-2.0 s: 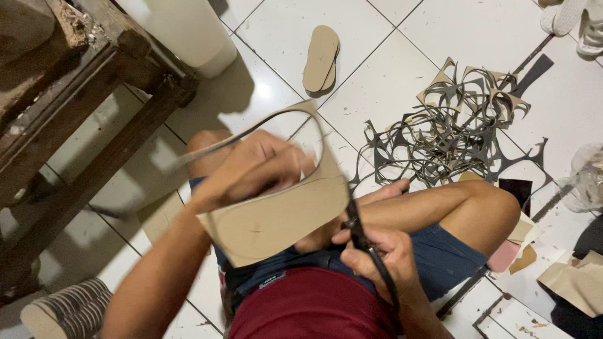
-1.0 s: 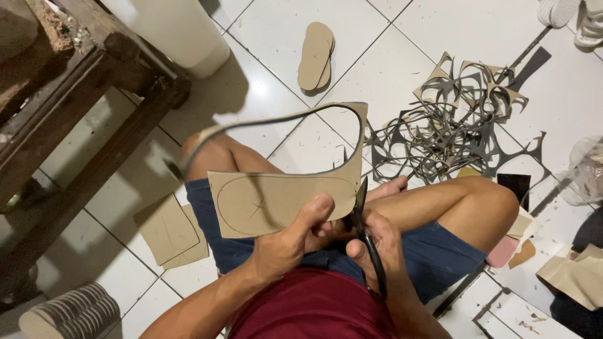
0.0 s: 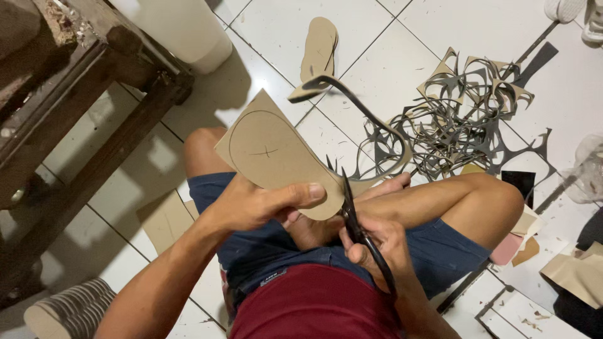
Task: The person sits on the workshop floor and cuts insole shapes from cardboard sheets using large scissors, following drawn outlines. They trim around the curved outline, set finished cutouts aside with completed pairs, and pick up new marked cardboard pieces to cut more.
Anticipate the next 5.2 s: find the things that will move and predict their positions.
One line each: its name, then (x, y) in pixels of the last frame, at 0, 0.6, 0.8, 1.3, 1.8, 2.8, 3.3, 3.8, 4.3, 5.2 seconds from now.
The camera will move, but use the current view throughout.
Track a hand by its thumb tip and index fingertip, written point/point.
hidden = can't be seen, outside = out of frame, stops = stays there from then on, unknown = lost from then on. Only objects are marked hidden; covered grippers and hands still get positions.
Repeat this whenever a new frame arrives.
large black scissors: (353, 224) (350, 221) (352, 229) (364, 238) (368, 244) (368, 234) (363, 234) (355, 234) (358, 217) (357, 225)
tan cardboard insole with grey back: (281, 160) (292, 155) (303, 169) (320, 188) (325, 209) (333, 239) (317, 244) (293, 233) (292, 198) (282, 193)
left hand: (319, 188)/(317, 193) (298, 161)/(305, 166) (308, 172)/(307, 190) (322, 192)/(328, 205) (317, 186)/(328, 192) (332, 206)/(341, 218) (328, 213)/(341, 213) (310, 200)/(319, 206) (317, 190)/(327, 194) (316, 195)/(324, 206)
right hand: (350, 251)/(345, 242) (345, 250)/(341, 240) (347, 253)/(338, 226) (342, 240)/(343, 215) (347, 235)/(346, 214) (350, 238)/(343, 213) (349, 248)/(342, 219) (343, 254)/(339, 241) (345, 241)/(338, 210) (350, 253)/(346, 247)

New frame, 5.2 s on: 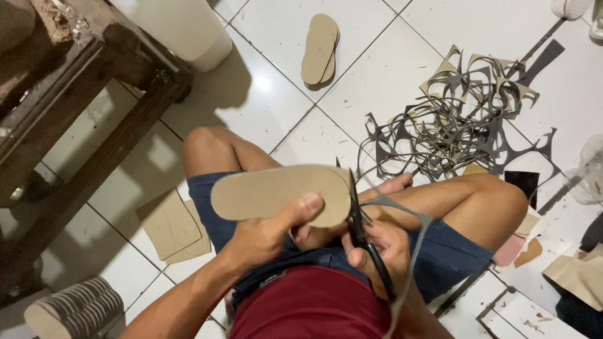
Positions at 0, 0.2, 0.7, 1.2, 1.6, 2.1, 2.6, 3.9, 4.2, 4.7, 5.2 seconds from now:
large black scissors: (357, 226) (357, 228) (353, 231) (354, 240) (353, 240) (366, 230) (367, 246) (385, 219) (389, 220) (382, 244) (385, 212)
tan cardboard insole with grey back: (281, 195) (281, 194) (280, 192) (287, 202) (286, 197) (297, 202) (357, 197) (344, 207) (345, 207) (357, 204) (342, 196)
thin curved cardboard offcut: hidden hidden hidden (391, 209) (397, 211) (357, 181) (409, 199) stops
left hand: (315, 197)/(324, 208) (314, 196)/(326, 196) (311, 205)/(322, 205) (310, 219)/(324, 214) (302, 216)/(309, 217) (308, 225)/(318, 217) (349, 208)/(355, 191) (329, 164)/(330, 161) (330, 163)/(333, 160) (348, 193)/(356, 178) (332, 176)/(338, 169)
right hand: (350, 256)/(346, 248) (348, 257)/(342, 243) (345, 263)/(339, 239) (357, 273)/(339, 241) (346, 277)/(346, 256) (354, 258)/(356, 253) (362, 211)/(344, 223) (358, 227)/(365, 214) (359, 227)/(366, 217) (365, 214)/(347, 224) (356, 224)/(356, 216)

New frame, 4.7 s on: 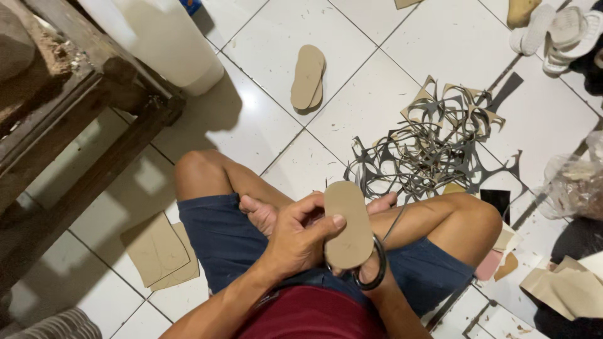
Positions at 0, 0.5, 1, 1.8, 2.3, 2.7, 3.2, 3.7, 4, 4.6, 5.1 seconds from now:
large black scissors: (372, 264) (374, 232) (339, 154) (483, 220) (460, 212) (455, 209) (430, 201) (325, 196) (320, 192) (322, 197) (320, 192)
tan cardboard insole with grey back: (347, 224) (332, 216) (308, 75) stops
thin curved cardboard offcut: (396, 221) (396, 221) (348, 233) (423, 161) hidden hidden hidden hidden hidden hidden hidden
left hand: (340, 217)/(348, 201) (324, 199)/(329, 192) (324, 229)/(322, 210) (411, 177)/(402, 140) (367, 186)/(349, 159) (432, 137)/(416, 119) (350, 185)/(348, 172) (306, 175)/(312, 169) (301, 183)/(308, 182) (182, 199)/(169, 188) (183, 232)/(135, 228)
right hand: (355, 235)/(338, 244) (346, 245)/(346, 236) (319, 144)/(324, 149) (472, 217)/(464, 210) (444, 211)/(448, 206) (441, 203)/(447, 199) (417, 200)/(431, 201) (307, 193)/(312, 204) (304, 187)/(306, 198) (304, 193)/(305, 197) (308, 195)/(314, 205)

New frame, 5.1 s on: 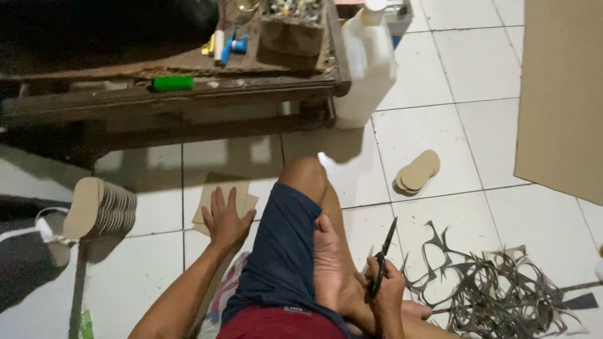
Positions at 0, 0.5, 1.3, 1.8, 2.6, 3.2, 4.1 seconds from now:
large black scissors: (382, 258) (382, 258) outside (412, 304) (403, 302) (401, 315) (405, 334)
cardboard sheet with two insole outlines: (222, 200) (226, 197) (430, 304) (413, 208) (459, 223) (443, 246) (453, 259)
left hand: (261, 206)/(234, 178) (255, 193)/(231, 168) (411, 322)/(429, 281) (385, 229)/(390, 228) (415, 249)/(413, 258) (407, 260)/(402, 269) (419, 267)/(410, 289)
right hand: (370, 253)/(368, 264) (372, 253)/(369, 265) (416, 320)/(404, 312) (416, 307)/(389, 297) (395, 313)/(385, 297) (385, 309)/(390, 302) (392, 323)/(402, 307)

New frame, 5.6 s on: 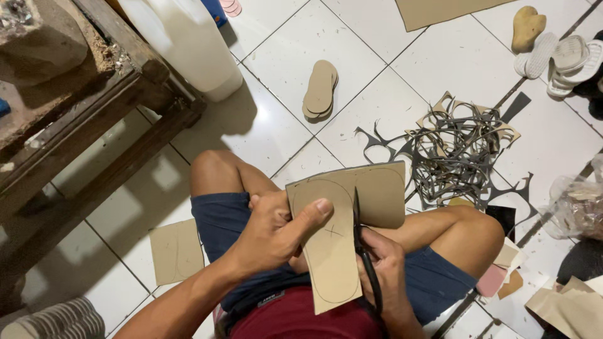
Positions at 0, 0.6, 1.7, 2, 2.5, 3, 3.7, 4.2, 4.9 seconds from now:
large black scissors: (361, 245) (357, 244) (356, 249) (364, 237) (363, 238) (364, 242) (355, 209) (363, 200) (362, 211)
cardboard sheet with two insole outlines: (339, 221) (325, 236) (300, 254) (302, 211) (296, 223) (295, 222) (293, 174) (306, 168) (302, 170)
left hand: (322, 203)/(324, 222) (327, 208)/(328, 216) (324, 229)/(315, 241) (333, 199)/(333, 199) (329, 215)/(343, 222) (326, 219)/(338, 227) (320, 194)/(327, 209) (333, 206)/(338, 209) (328, 192)/(333, 209)
right hand: (347, 251)/(344, 243) (344, 256)/(341, 248) (345, 267)/(345, 258) (350, 256)/(349, 246) (350, 257)/(349, 233) (353, 263)/(347, 241) (345, 229)/(339, 212) (353, 220)/(343, 209) (347, 227)/(344, 214)

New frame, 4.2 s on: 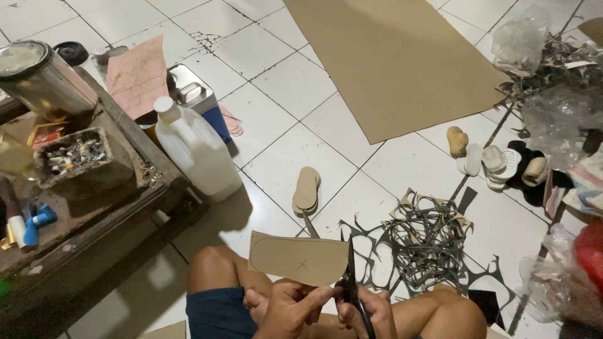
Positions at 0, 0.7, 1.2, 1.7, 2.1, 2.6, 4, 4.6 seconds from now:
large black scissors: (351, 287) (351, 297) (356, 306) (358, 315) (356, 329) (350, 335) outside (360, 329)
cardboard sheet with two insole outlines: (299, 259) (295, 260) (294, 275) (297, 274) (297, 269) (299, 269) (332, 314) (337, 330)
left hand: (325, 293)/(329, 296) (319, 279)/(325, 296) (321, 282)/(327, 297) (319, 285)/(322, 290) (319, 293)/(320, 298) (313, 299)/(316, 291) (329, 310)/(327, 330) (327, 301)/(340, 293)
right hand: (344, 307)/(334, 297) (339, 313)/(335, 302) (346, 329)/(338, 308) outside/(339, 313) outside/(340, 321) outside outside/(344, 327) outside/(346, 333)

